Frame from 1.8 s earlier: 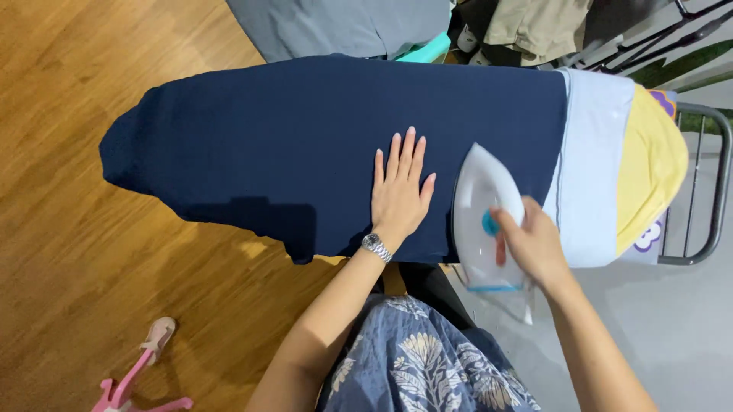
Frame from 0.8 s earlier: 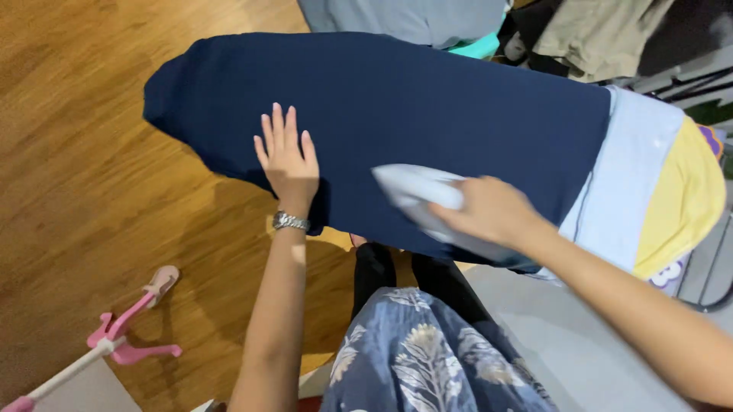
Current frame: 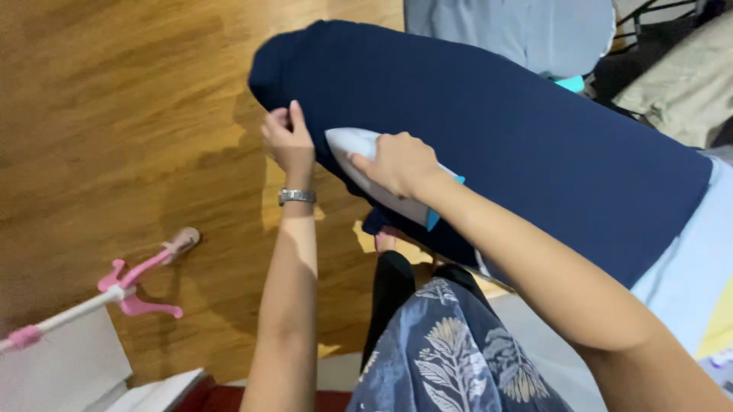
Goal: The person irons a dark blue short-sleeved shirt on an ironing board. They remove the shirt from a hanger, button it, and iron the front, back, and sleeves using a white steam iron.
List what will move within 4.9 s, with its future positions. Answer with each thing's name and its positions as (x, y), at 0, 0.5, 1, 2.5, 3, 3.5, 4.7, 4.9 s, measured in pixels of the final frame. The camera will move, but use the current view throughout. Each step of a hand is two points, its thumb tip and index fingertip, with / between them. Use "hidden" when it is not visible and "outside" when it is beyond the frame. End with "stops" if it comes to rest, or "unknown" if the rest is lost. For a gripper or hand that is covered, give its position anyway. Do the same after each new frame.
white steam iron: (387, 174) (603, 252) (370, 133) (673, 263) (583, 227) outside (466, 224) (436, 207)
left hand: (291, 106)/(283, 109) (291, 89)/(282, 99) (291, 89)/(290, 96) (575, 197)/(584, 153) (557, 165)/(560, 135) (555, 173)/(556, 143) (352, 120)/(360, 105) (349, 120)/(347, 100)
right hand: (355, 161)/(390, 162) (598, 249)/(609, 244) (342, 99)/(379, 124) (715, 239)/(695, 255) (624, 202)/(612, 222) outside (465, 229)/(474, 210) (427, 205)/(447, 197)

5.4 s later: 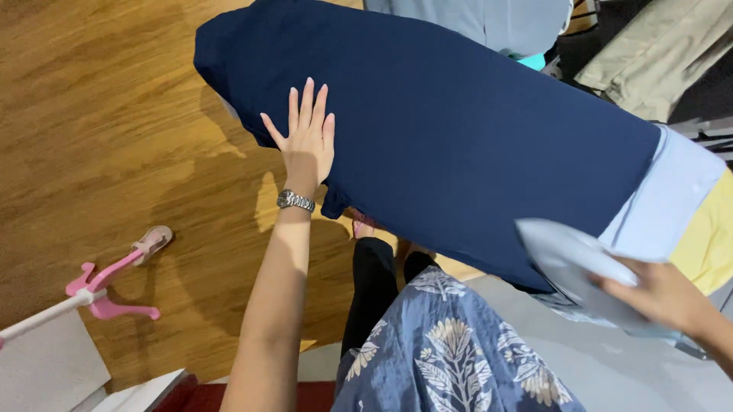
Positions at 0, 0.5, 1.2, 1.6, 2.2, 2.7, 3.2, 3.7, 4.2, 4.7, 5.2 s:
white steam iron: (590, 275) (483, 143) outside (716, 246) (695, 226) stops
dark blue short-sleeved shirt: (426, 135) (426, 135) (426, 135) (426, 135) (438, 131) (441, 150) (460, 153) (441, 189) (446, 142) (434, 148) (466, 145)
left hand: (328, 116)/(322, 86) (408, 126)/(397, 93) (595, 271)/(608, 255) (636, 293)/(645, 284) (562, 272)/(546, 260) (362, 188)/(385, 164) (317, 159)/(316, 156) (268, 246)/(268, 240) (256, 97)/(224, 81) (216, 129)/(200, 123) (444, 67)/(450, 65)
right hand: (589, 280)/(600, 264) (483, 107)/(504, 152) outside outside (666, 232)/(664, 244) (587, 230)/(592, 234) (625, 252)/(628, 257) (569, 342)/(567, 350) (587, 286)/(582, 298) (573, 308)/(566, 318) (599, 298)/(589, 308)

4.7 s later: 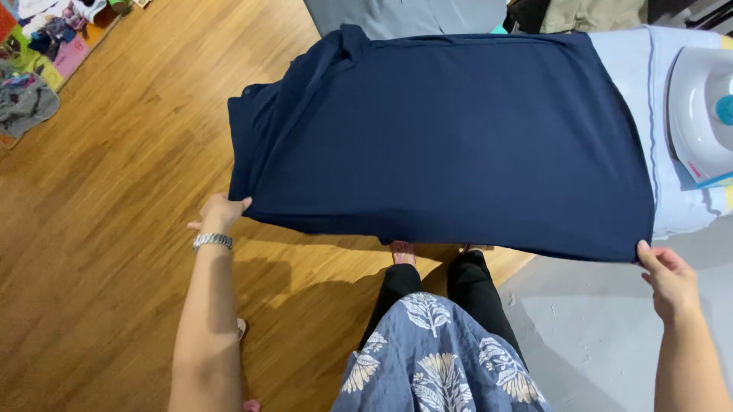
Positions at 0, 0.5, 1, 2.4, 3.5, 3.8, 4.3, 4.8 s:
white steam iron: (711, 114) (711, 114) (711, 114) (618, 172) (643, 171) (639, 165) (631, 161) (396, 167)
dark blue short-sleeved shirt: (441, 143) (459, 133) (446, 139) (413, 146) (412, 147) (440, 135) (439, 161) (447, 163)
left hand: (248, 197)/(234, 196) (422, 68)/(427, 65) (612, 33)/(617, 36) (598, 33)/(595, 34) (588, 18)/(599, 15) (346, 59)/(344, 49) (305, 116)/(293, 119) (278, 118)/(245, 120)
right hand: (643, 244)/(641, 256) (667, 224)/(661, 239) (650, 244)/(641, 243) (651, 145)/(665, 157) (667, 148)/(672, 166) (659, 158)/(661, 163) (636, 154)/(642, 143) (366, 154)/(397, 150)

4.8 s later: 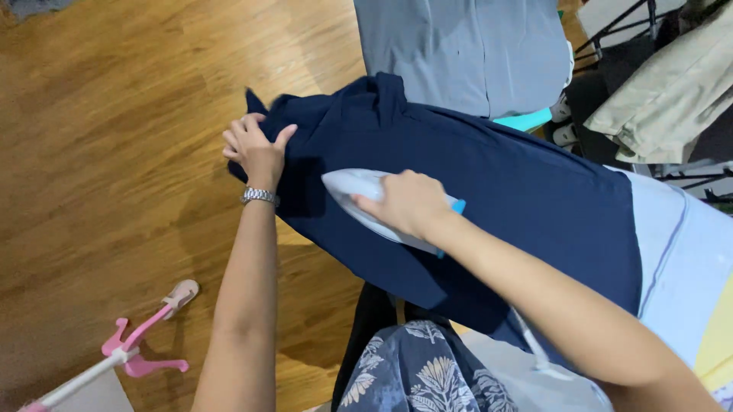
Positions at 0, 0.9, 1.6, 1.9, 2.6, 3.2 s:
white steam iron: (389, 207) (370, 179) (477, 216) (360, 185) (350, 169) (638, 253)
left hand: (289, 122)/(255, 114) (277, 115)/(266, 114) (269, 116)/(253, 109) (269, 116)/(261, 115) (261, 116)/(262, 117) (257, 114)/(255, 115)
right hand: (359, 199)/(393, 198) (337, 172)/(376, 167) (454, 220)/(464, 211) (323, 176)/(367, 180) (314, 162)/(348, 154) (632, 256)/(637, 250)

